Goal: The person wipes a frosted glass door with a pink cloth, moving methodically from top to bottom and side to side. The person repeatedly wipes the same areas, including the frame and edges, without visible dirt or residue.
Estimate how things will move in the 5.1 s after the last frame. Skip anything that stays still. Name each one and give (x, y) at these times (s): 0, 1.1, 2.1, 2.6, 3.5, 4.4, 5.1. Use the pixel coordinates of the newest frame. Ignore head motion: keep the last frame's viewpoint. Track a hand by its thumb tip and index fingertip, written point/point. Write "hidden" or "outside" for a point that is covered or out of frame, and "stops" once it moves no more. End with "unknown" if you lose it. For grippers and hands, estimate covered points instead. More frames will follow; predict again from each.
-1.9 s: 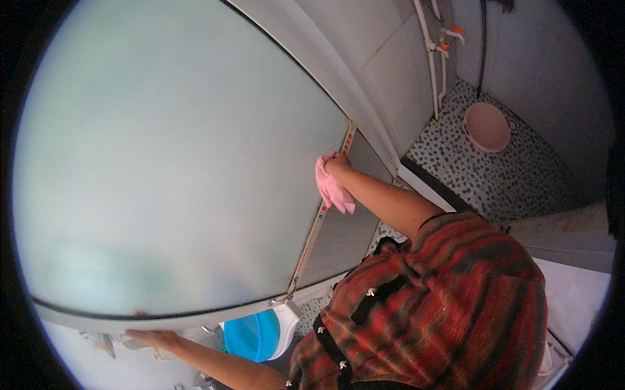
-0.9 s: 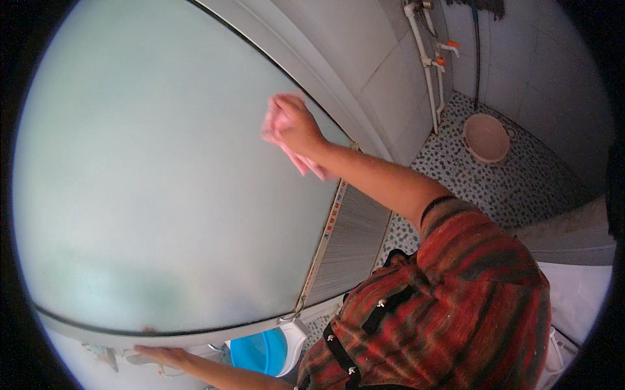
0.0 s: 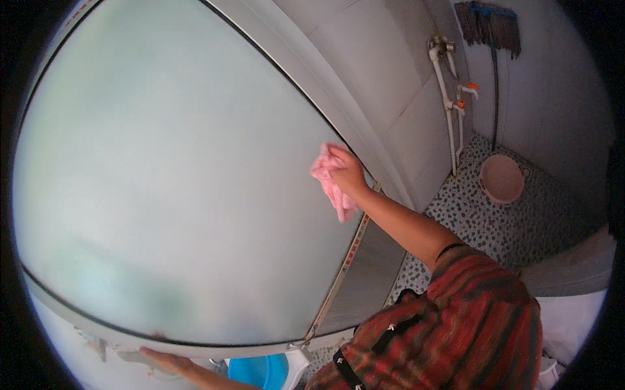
pink cloth: (330, 179) (348, 184) (325, 222) (321, 140) (249, 50) (86, 69) (52, 211)
left hand: (140, 350)/(143, 336) (139, 353)/(143, 339) (151, 347)/(157, 333) (148, 336)/(158, 325) (160, 344)/(169, 334) (163, 350)/(173, 334) (162, 352)/(171, 335)
right hand: (332, 168)/(328, 152) (357, 193)/(345, 176) (324, 211)/(316, 185) (317, 134)/(311, 111) (236, 38)/(226, 20) unknown

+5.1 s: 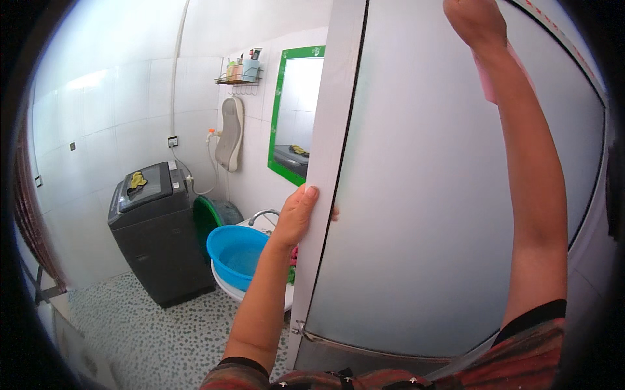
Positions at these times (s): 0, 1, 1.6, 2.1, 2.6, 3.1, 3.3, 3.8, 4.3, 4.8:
pink cloth: (493, 76) (471, 71) (473, 86) (458, 106) (437, 143) (417, 217) (399, 246) (386, 293) (392, 299) (476, 227)
left hand: (311, 184)/(330, 196) (318, 183)/(332, 192) (315, 183)/(332, 194) (313, 183)/(330, 196) (309, 183)/(327, 198) (303, 184)/(320, 188) (290, 185)/(306, 187) (297, 180)/(314, 190) (290, 182)/(312, 193) (280, 188)/(297, 196)
right hand: outside outside (379, 6)/outside (376, 31)/(375, 16) (366, 102)/(365, 81) (352, 206)/(348, 180) (338, 245)/(331, 224) (339, 302)/(331, 287) (349, 310)/(346, 300) (466, 240)/(467, 224)

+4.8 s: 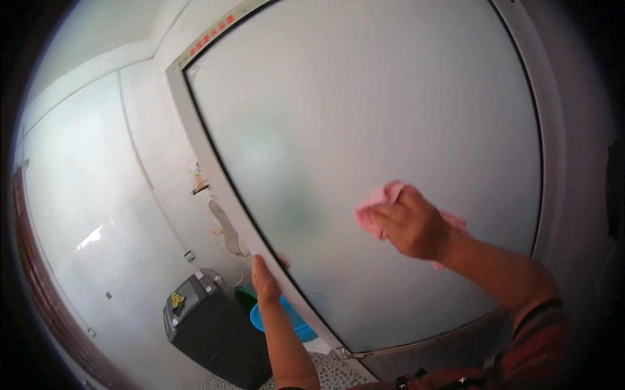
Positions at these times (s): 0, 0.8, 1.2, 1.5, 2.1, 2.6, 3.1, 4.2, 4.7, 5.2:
pink cloth: (391, 207) (523, 90) (502, 88) (438, 58) (320, 105) (316, 137) (302, 178) hidden hidden (510, 198)
left hand: (254, 257)/(272, 255) (250, 256)/(268, 254) (252, 257)/(271, 254) (256, 257)/(277, 254) (261, 254)/(283, 253) (261, 252)/(281, 250) (266, 243)/(286, 242) (254, 241)/(264, 235) (247, 242)/(252, 237) (249, 243)/(252, 239)
right hand: (390, 222)/(375, 212) (511, 58)/(503, 38) (481, 27)/(472, 16) outside (200, 95)/(204, 93) (210, 117)/(215, 110) (244, 187)/(236, 167) unknown

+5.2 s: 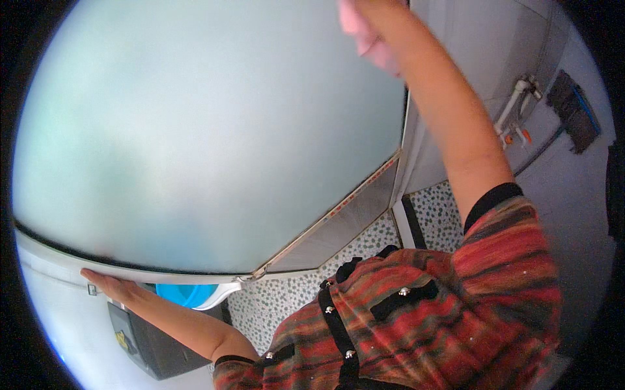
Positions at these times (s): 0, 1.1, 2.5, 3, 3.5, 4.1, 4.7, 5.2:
pink cloth: (365, 37) (327, 201) (349, 216) (345, 225) (343, 212) (358, 164) outside hidden
left hand: (87, 277)/(90, 263) (82, 277)/(84, 257) (85, 274)/(86, 253) (83, 272)/(85, 251) (83, 270)/(86, 249) (86, 271)/(91, 251) (85, 283)/(85, 280) (112, 292)/(119, 272)
right hand: outside (316, 234)/(308, 234) (356, 191)/(351, 189) (340, 199)/(337, 200) (325, 205)/(323, 202) (360, 134)/(355, 121) (411, 6)/outside unknown

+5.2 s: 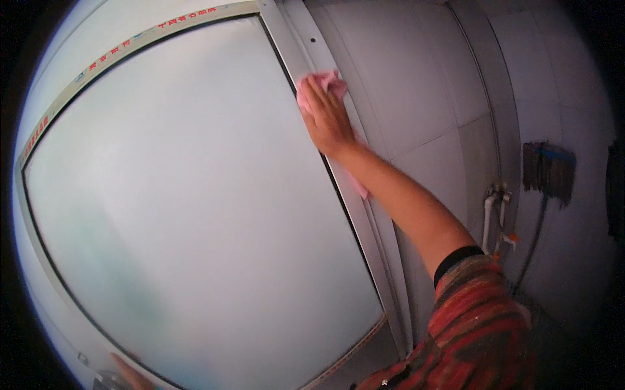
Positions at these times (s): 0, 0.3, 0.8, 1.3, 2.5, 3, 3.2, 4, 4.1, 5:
pink cloth: (330, 102) (307, 37) (350, 107) (383, 199) (377, 290) (379, 272) (386, 312) (371, 299) (374, 307) (353, 330)
left hand: (111, 354)/(122, 350) (111, 363)/(114, 358) (100, 356)/(103, 353) (105, 357)/(105, 354) (103, 345)/(106, 340) (95, 344)/(99, 339) (92, 341)/(99, 334) (92, 337)/(95, 328) (93, 335)/(96, 326) (90, 335)/(101, 323)
right hand: (305, 109)/(306, 85) (278, 35)/(278, 16) (295, 30)/(298, 13) (350, 155)/(351, 128) (387, 244)/(382, 237) (383, 231)/(381, 222) (395, 276)/(395, 270) (375, 262)/(373, 256) (378, 270)/(376, 264) (352, 285)/(348, 279)

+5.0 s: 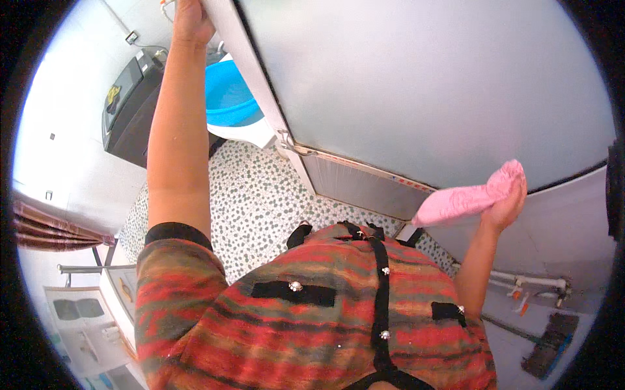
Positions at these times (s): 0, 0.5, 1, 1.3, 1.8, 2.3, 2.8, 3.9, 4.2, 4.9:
pink cloth: (471, 198) (476, 189) (462, 184) (456, 197) (438, 219) (410, 220) (381, 256) (298, 206) (352, 253) (452, 173)
left hand: outside (73, 74)/(85, 56) (101, 65)/(110, 51) (118, 50)/(128, 37) (120, 47)/(126, 37) unknown
right hand: (521, 182)/(521, 171) (520, 171)/(517, 158) (508, 167)/(506, 154) (504, 177)/(505, 167) (488, 209)/(490, 198) (463, 225)/(466, 204) (427, 261)/(442, 239) (296, 236)/(322, 208) (373, 244)/(379, 230) (452, 158)/(453, 157)

